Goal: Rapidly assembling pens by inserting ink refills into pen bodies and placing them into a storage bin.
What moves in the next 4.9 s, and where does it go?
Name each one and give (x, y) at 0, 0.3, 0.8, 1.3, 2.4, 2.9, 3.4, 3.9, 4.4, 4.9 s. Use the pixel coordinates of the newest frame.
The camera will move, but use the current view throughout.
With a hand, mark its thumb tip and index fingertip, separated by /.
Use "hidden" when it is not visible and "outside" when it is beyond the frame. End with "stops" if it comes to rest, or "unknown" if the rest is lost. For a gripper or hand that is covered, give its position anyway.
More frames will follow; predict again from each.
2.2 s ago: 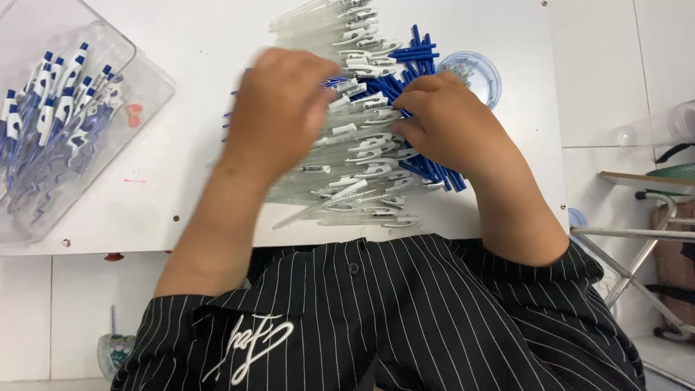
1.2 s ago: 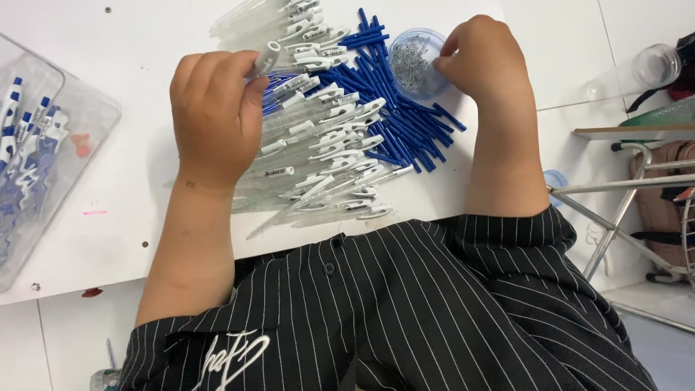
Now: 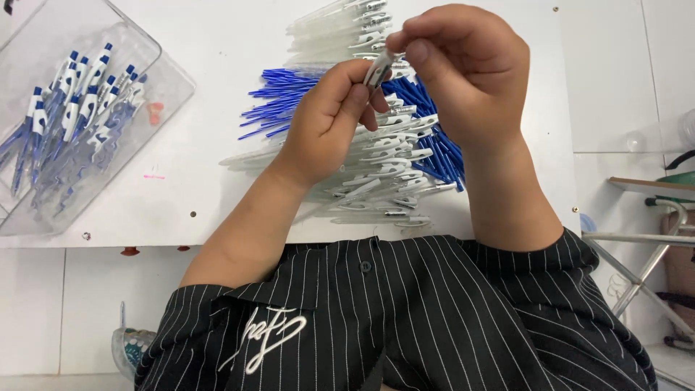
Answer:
clear pen body with white clip: (374, 76) (371, 76) (296, 34) (259, 21) (329, 52) (337, 56) (334, 55) (336, 59) (365, 79) (367, 81)
thin blue ink refill: hidden hidden hidden hidden outside (356, 22) hidden hidden hidden hidden
dark blue pen plunger tube: hidden hidden hidden hidden hidden hidden hidden (417, 53) (427, 36) (413, 46)
left hand: (365, 89)/(385, 74) (360, 89)/(382, 77) (286, 45)/(310, 22) (251, 35)/(269, 6) (320, 69)/(339, 48) (327, 72)/(345, 54) (324, 70)/(342, 51) (327, 74)/(343, 52) (353, 88)/(375, 74) (358, 93)/(373, 76)
right hand: (411, 41)/(410, 28) (394, 53)/(389, 45) (415, 85)/(416, 89) (329, 89)/(322, 94) outside outside/(354, 8) (415, 80)/(412, 86) (421, 55)/(420, 56) (444, 27)/(450, 12) (423, 36)/(414, 29)

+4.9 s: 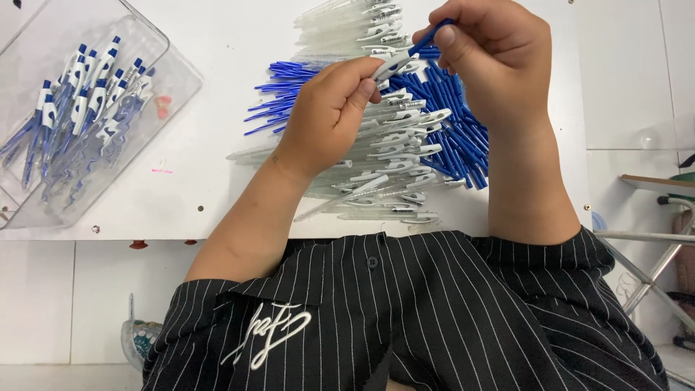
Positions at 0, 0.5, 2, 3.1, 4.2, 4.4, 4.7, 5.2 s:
clear pen body with white clip: (382, 72) (389, 63) (119, 55) stops
left hand: (372, 84)/(388, 67) (375, 87)/(384, 76) (88, 36)/(77, 13) (335, 51)/(339, 14) (340, 62)/(344, 46) (340, 63)/(343, 49) (340, 63)/(343, 49) (342, 69)/(343, 56)
right hand: (440, 25)/(431, 18) (452, 14)/(442, 16) (487, 32)/(483, 27) (438, 57)/(439, 45) (495, 91)/(498, 91) (503, 86)/(495, 89) (527, 82)/(510, 86) (522, 82)/(525, 87)

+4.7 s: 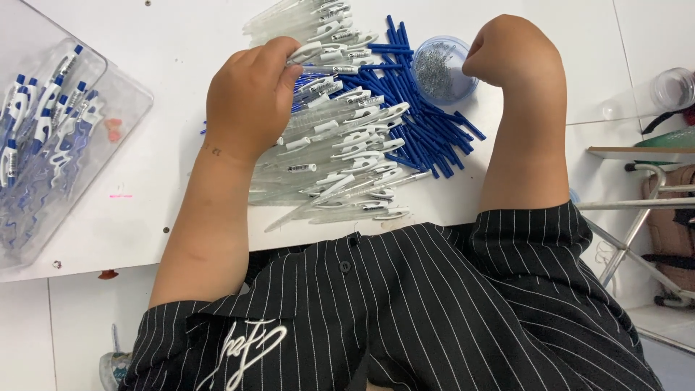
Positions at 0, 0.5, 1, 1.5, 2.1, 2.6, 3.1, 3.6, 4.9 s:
clear pen body with white clip: (301, 54) (301, 55) (305, 60) (303, 58) (292, 54) (292, 53) (297, 58) (298, 61) (332, 81)
left hand: (293, 68)/(294, 53) (296, 73)/(295, 60) (296, 78)/(298, 63) (296, 74)/(295, 59) (289, 69)/(289, 55) (290, 70)/(290, 54) (295, 74)/(292, 57) (296, 75)/(293, 60) (325, 93)/(332, 77)
right hand: (484, 68)/(469, 74) (479, 69)/(483, 74) (484, 74)/(485, 74) (454, 71)/(459, 77) (469, 57)/(461, 62) (465, 58)/(453, 54) (445, 53)/(456, 69) (448, 71)/(456, 73) (378, 72)/(375, 85)

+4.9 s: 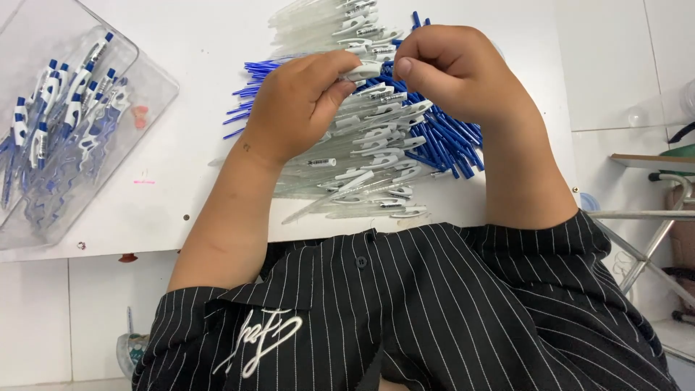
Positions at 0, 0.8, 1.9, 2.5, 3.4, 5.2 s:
clear pen body with white clip: (356, 73) (266, 15) (317, 40) (324, 44) (337, 58) hidden
dark blue pen plunger tube: hidden hidden hidden (392, 38) (373, 36) hidden
left hand: (348, 84)/(356, 68) (266, 27)/outside (313, 54)/(322, 29) (321, 55)/(328, 36) (341, 72)/(340, 48) unknown
right hand: (403, 65)/(399, 78) (310, 76)/(297, 70) (343, 35)/(342, 21) (399, 43)/(398, 41) (377, 42)/(365, 32) (447, 34)/(455, 21)

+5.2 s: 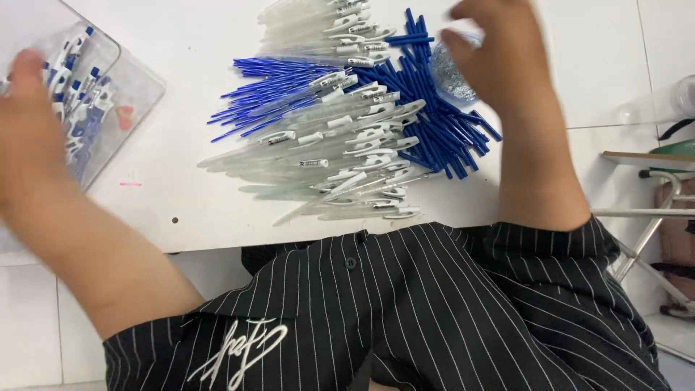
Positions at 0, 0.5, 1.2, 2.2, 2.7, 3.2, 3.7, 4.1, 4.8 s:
clear pen body with white clip: hidden hidden hidden (270, 14) (281, 20) (285, 22) (308, 33) (335, 55) (312, 41)
right hand: (442, 32)/(450, 18) (367, 90)/(364, 90) (312, 77)/(301, 82) (488, 53)/(481, 57) (480, 57)/(481, 62) (498, 46)/(489, 56) (482, 58)/(468, 62) (406, 40)/(400, 39) (352, 17)/(351, 32)

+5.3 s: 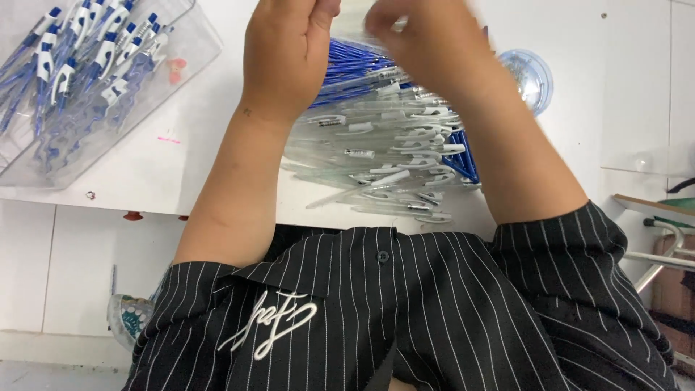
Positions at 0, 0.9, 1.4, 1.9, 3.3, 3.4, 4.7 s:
clear pen body with white clip: (400, 25) (392, 14) (395, 24) (396, 27) (416, 44) stops
left hand: outside (376, 30)/(386, 22) (378, 39)/(388, 33) (379, 38)/(385, 35) (392, 61)/(404, 54) (394, 62)/(406, 56) (404, 65)/(408, 59)

